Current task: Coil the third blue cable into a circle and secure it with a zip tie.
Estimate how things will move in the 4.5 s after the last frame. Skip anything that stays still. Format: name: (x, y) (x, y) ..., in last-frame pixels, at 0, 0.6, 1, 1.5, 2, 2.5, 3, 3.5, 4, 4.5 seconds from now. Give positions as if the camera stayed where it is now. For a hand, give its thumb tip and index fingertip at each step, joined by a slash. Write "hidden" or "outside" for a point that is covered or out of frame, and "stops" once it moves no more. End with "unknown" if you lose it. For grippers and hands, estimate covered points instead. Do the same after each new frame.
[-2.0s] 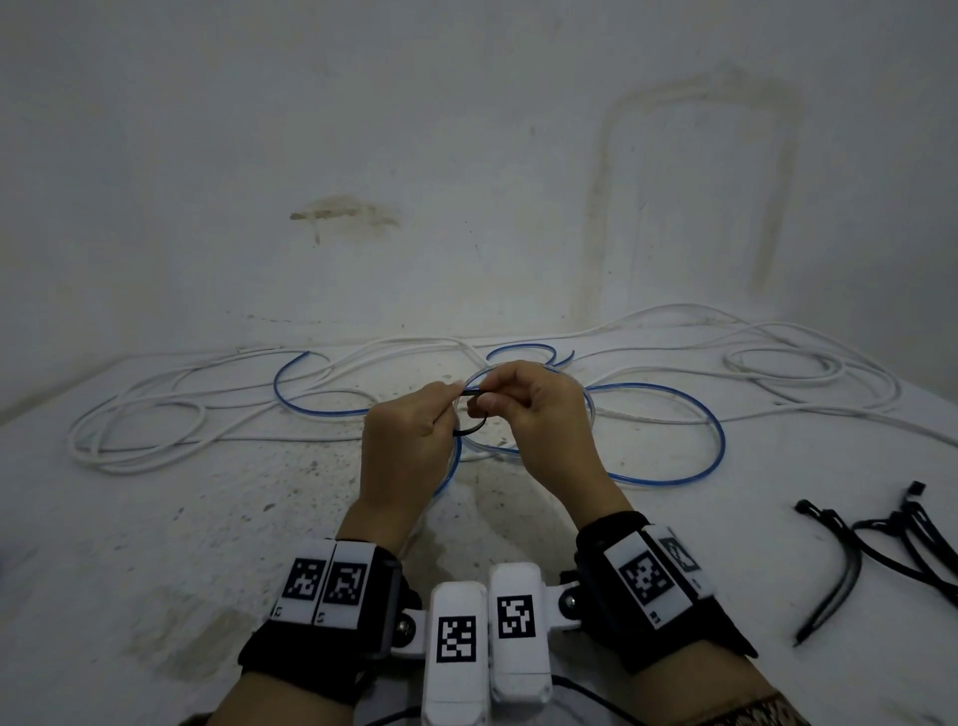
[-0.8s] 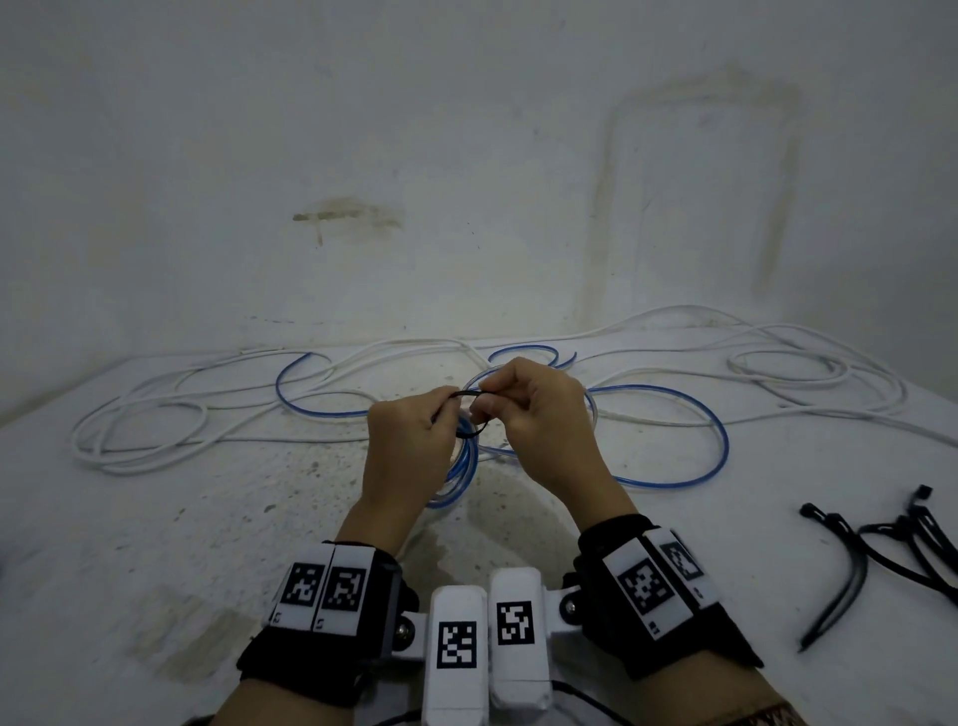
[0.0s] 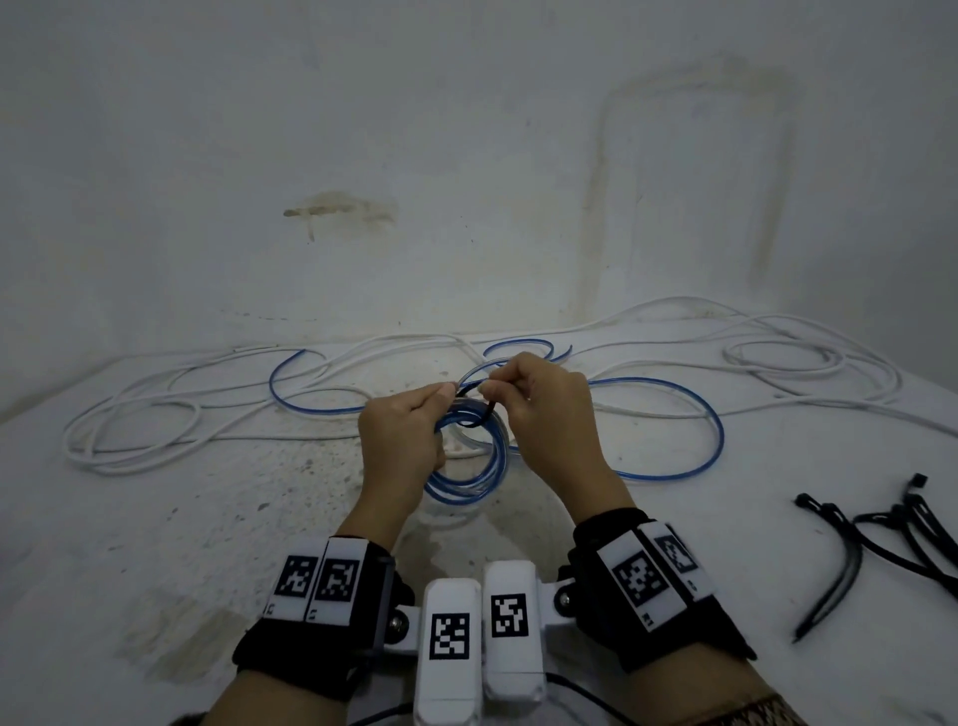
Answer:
blue cable: (469, 454) (472, 465) (473, 480) (468, 490) (471, 487) (465, 454) (470, 426) (111, 417) outside outside
black zip tie: (479, 401) (473, 410) (482, 421) (489, 411) (511, 403) (478, 365) (477, 339) (176, 316) outside outside
left hand: (441, 386)/(448, 376) (456, 386)/(473, 411) (492, 418)/(498, 396) (498, 416)/(513, 397) (491, 431)/(499, 418) (456, 392)/(468, 386) (454, 407)/(474, 390) (169, 386)/(181, 359) outside outside
right hand: (489, 376)/(491, 386) (481, 389)/(490, 401) (483, 394)/(493, 404) (506, 372)/(517, 388) (539, 347)/(546, 367) (519, 333)/(519, 369) (498, 391)/(496, 414) (233, 395)/(231, 402) outside outside/(19, 514)

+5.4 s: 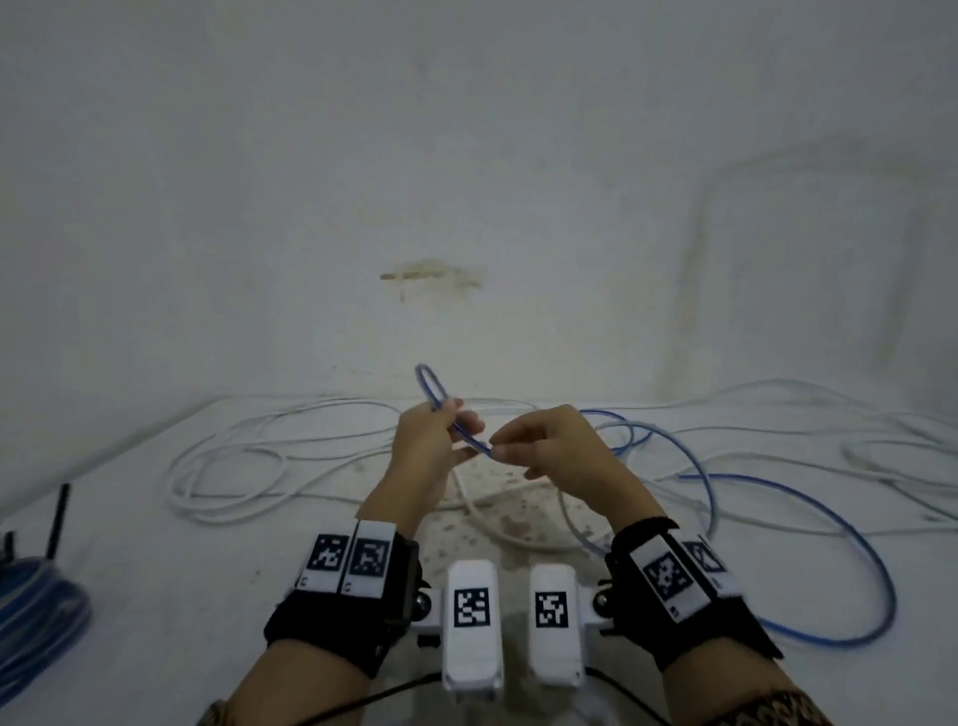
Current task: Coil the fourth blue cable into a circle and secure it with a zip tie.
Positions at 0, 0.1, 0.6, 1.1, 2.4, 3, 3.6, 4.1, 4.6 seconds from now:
blue cable: (467, 434) (523, 442) (643, 324) (662, 313) (654, 389) (657, 368) (666, 369) (655, 375) (646, 354)
left hand: (452, 401)/(467, 408) (458, 374)/(478, 384) (536, 359)/(507, 307) (522, 347)/(549, 377) (561, 376)/(569, 396) (546, 342)/(555, 364) (547, 358)/(583, 373) (544, 338)/(571, 367) (501, 334)/(503, 353)
right hand: (495, 448)/(492, 445) (543, 403)/(543, 392) (626, 360)/(618, 378) (606, 342)/(591, 340) (583, 354)/(568, 350) (596, 347)/(587, 353) (585, 365)/(573, 358) (578, 363)/(573, 369) (583, 348)/(592, 373)

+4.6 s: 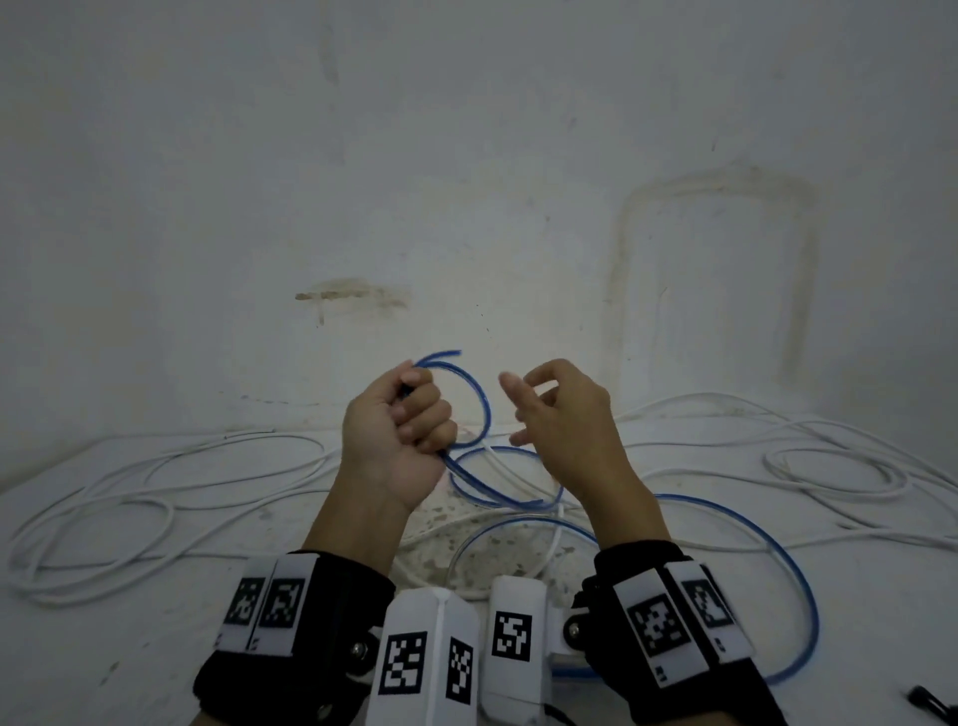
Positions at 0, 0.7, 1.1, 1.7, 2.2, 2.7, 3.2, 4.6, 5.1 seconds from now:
blue cable: (461, 419) (465, 422) (483, 452) (503, 469) (514, 437) (521, 403) (484, 418) (483, 453) (481, 485)
left hand: (412, 359)/(411, 381) (424, 376)/(399, 414) (466, 409)/(435, 426) (454, 404)/(459, 376) (475, 391)/(447, 438) (483, 380)/(519, 376) (472, 356)/(454, 398) (473, 408)/(447, 433) (480, 420)/(451, 444)
right hand: (503, 371)/(515, 398) (513, 426)/(513, 399) (497, 428)/(481, 407) (509, 419)/(512, 449) (542, 388)/(531, 410) (554, 367)/(542, 386) (503, 382)/(491, 395) (525, 408)/(506, 422) (460, 442)/(472, 457)

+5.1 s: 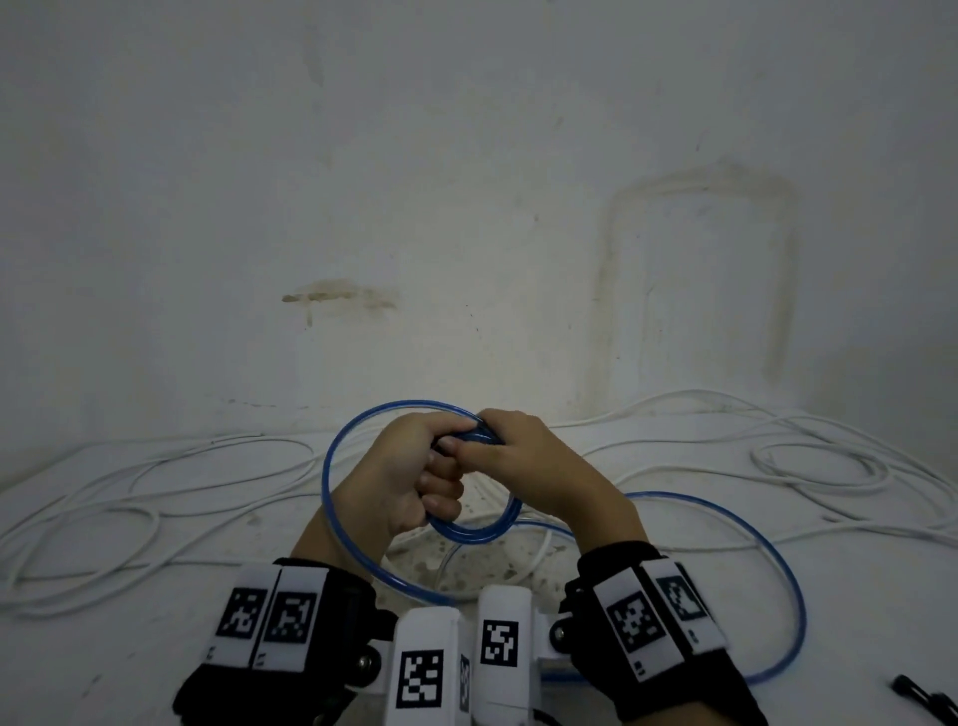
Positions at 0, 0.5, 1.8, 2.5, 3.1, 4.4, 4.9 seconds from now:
blue cable: (472, 486) (554, 438) (411, 419) (367, 389) (453, 465) (461, 462) (457, 448)
left hand: (470, 421)/(440, 445) (427, 383)/(475, 433) (407, 333)/(395, 402) (319, 335)/(315, 373) (444, 396)/(429, 416) (473, 418)/(476, 432) (449, 382)/(461, 417)
right hand: (449, 443)/(462, 458) (598, 442)/(585, 447) (403, 407)/(422, 340) (465, 377)/(445, 384) (428, 384)/(424, 399) (482, 414)/(476, 435) (448, 403)/(465, 439)

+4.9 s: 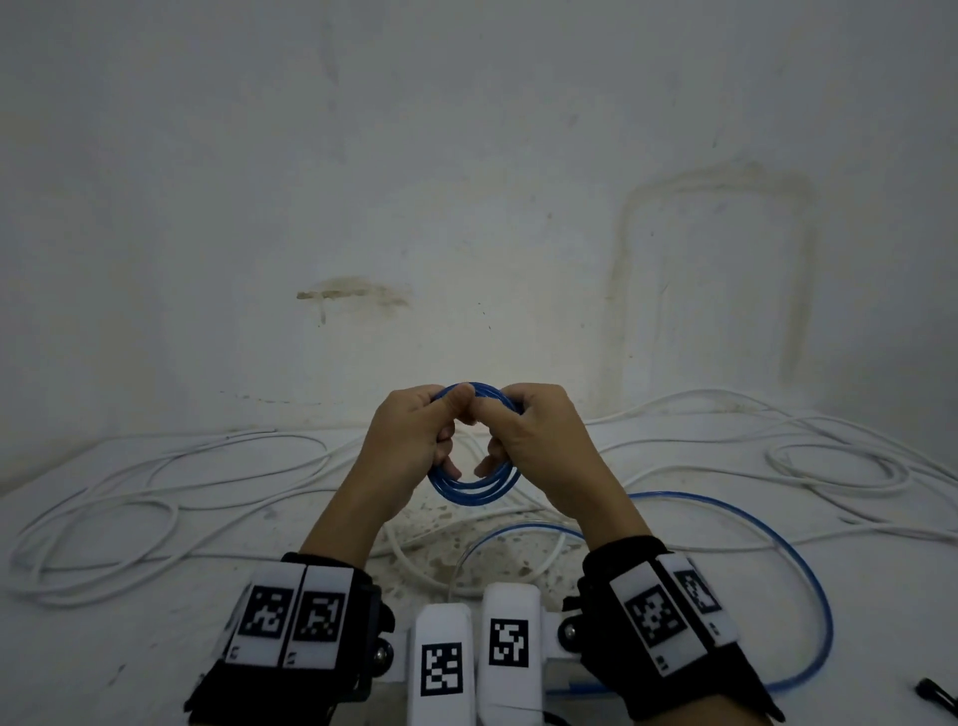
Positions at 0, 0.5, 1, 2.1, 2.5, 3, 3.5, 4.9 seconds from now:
blue cable: (474, 445) (485, 475) (522, 598) (514, 627) (486, 603) (483, 616) (434, 595) (472, 625)
black zip tie: hidden hidden outside outside (685, 520) (513, 569) (515, 595) (464, 598)
left hand: (468, 379)/(478, 414) (463, 370)/(485, 421) (484, 473)/(494, 535) (490, 535)/(482, 589) (456, 527)/(452, 576) (462, 538)/(453, 581) (404, 533)/(405, 571) (444, 537)/(448, 520)
right hand: (467, 399)/(482, 436) (466, 372)/(492, 435) (493, 466)/(518, 541) outside (641, 487)/(619, 430) (523, 476)/(500, 427) (508, 526)/(510, 485) (469, 566)/(500, 508)

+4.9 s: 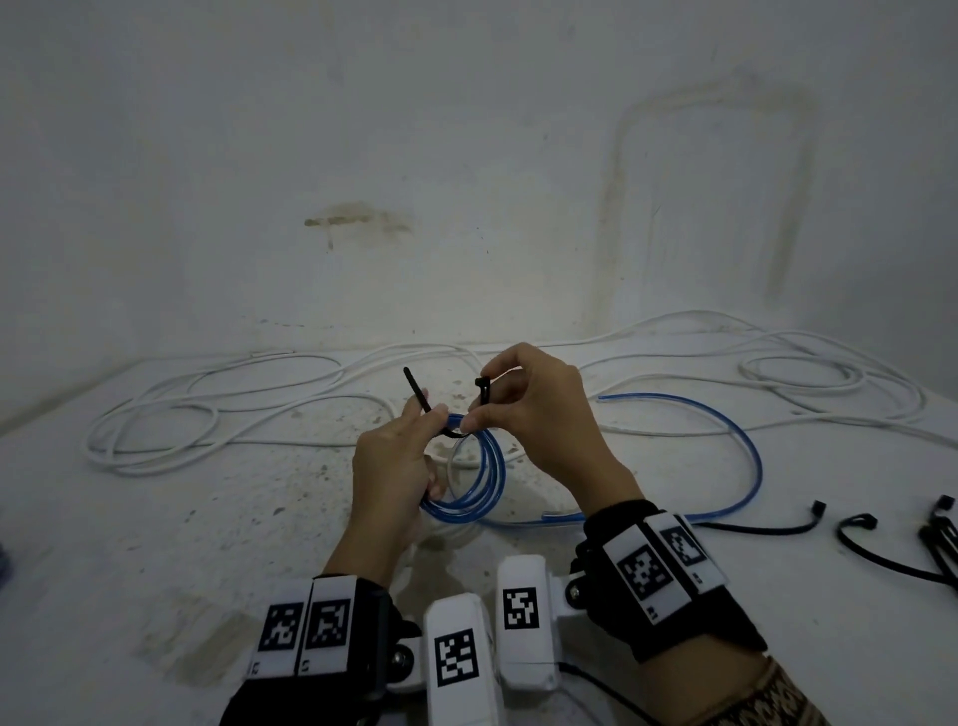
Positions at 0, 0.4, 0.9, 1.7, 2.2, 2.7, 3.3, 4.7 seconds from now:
blue cable: (464, 472) (455, 482) (450, 485) (449, 494) (454, 486) (452, 493) (455, 491) (466, 501)
black zip tie: (452, 430) (458, 427) (459, 427) (459, 435) (459, 422) (461, 434) (458, 425) (476, 439)
left hand: (441, 408)/(444, 395) (443, 413)/(435, 390) (439, 415)/(438, 392) (452, 422)/(452, 387) (451, 413)/(452, 405) (460, 418)/(470, 396) (450, 413)/(453, 394) (468, 423)/(467, 400)
right hand: (460, 425)/(485, 380) (472, 403)/(465, 384) (470, 406)/(461, 389) (464, 420)/(459, 412) (467, 405)/(468, 399) (465, 423)/(458, 414) (467, 412)/(466, 402) (467, 408)/(481, 416)

